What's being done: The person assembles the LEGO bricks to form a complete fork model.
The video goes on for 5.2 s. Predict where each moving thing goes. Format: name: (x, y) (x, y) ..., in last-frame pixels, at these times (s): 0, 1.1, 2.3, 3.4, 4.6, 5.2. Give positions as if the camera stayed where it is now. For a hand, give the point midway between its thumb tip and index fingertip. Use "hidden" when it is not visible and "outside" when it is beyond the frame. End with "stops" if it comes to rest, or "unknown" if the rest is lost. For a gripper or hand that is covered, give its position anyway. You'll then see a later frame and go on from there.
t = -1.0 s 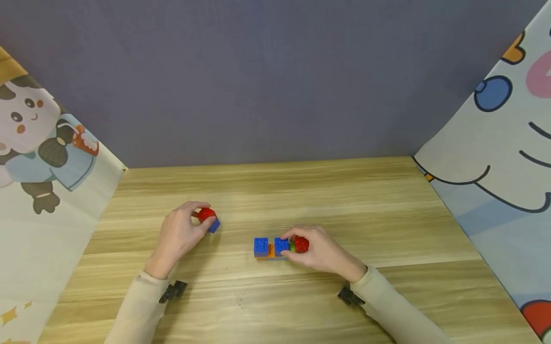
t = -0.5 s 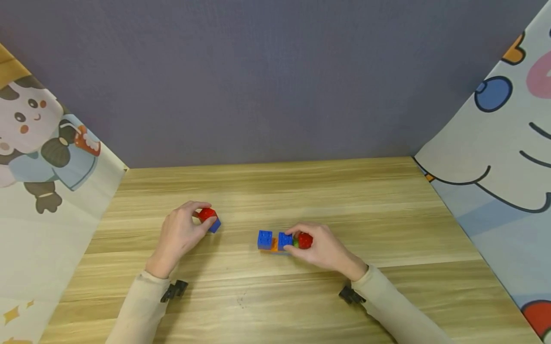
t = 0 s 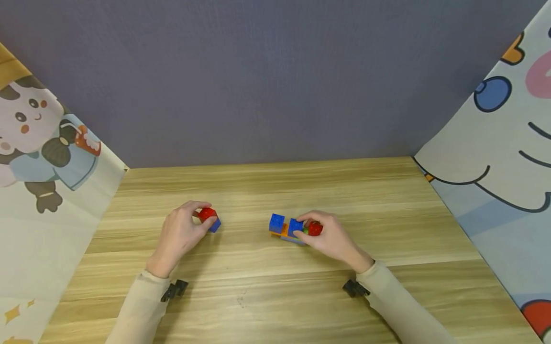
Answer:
red and blue brick stack (fork handle): (210, 220) (210, 220) (235, 224) (259, 227) (277, 231) (277, 231)
multicolored three-pronged brick assembly (fork head): (295, 229) (317, 211) stops
left hand: (213, 214) (213, 214) (235, 222) (260, 226) (279, 230) (276, 229)
right hand: (297, 230) (320, 211) stops

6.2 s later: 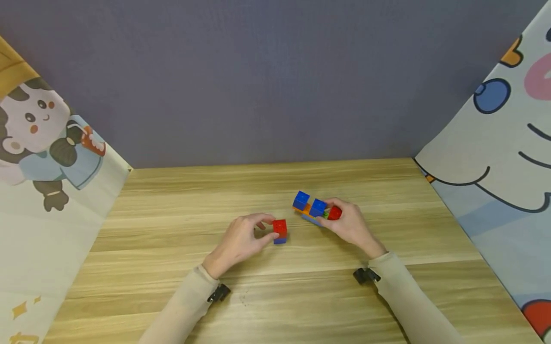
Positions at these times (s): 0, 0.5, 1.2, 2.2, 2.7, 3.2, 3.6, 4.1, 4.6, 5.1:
multicolored three-pronged brick assembly (fork head): (317, 210) (315, 207) (299, 210) (288, 214) (282, 215) stops
left hand: (278, 230) (278, 230) (279, 231) (278, 233) (279, 232) (279, 232) (279, 233) (275, 227) (280, 216) (282, 217)
right hand: (323, 212) (320, 210) (304, 212) (290, 216) (286, 217) stops

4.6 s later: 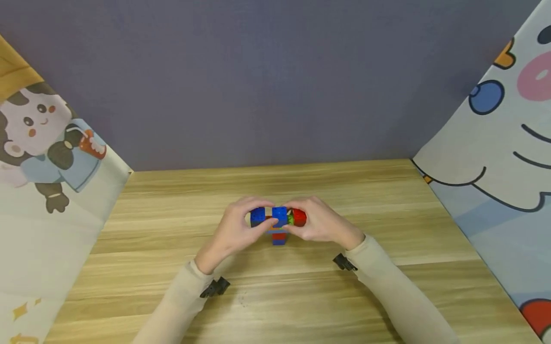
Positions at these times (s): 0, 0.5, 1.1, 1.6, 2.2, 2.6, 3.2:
red and blue brick stack (fork handle): (279, 238) (279, 238) (279, 237) (280, 239) (280, 242) (285, 256) (286, 263)
multicolored three-pronged brick assembly (fork head): (279, 219) (279, 219) (279, 217) (278, 218) (270, 211) (278, 221) (283, 230)
left hand: (278, 216) (280, 218) (279, 217) (277, 216) (266, 206) (274, 214) (281, 220)
right hand: (282, 222) (283, 221) (292, 222) (285, 237) (286, 241) (289, 252) (290, 260)

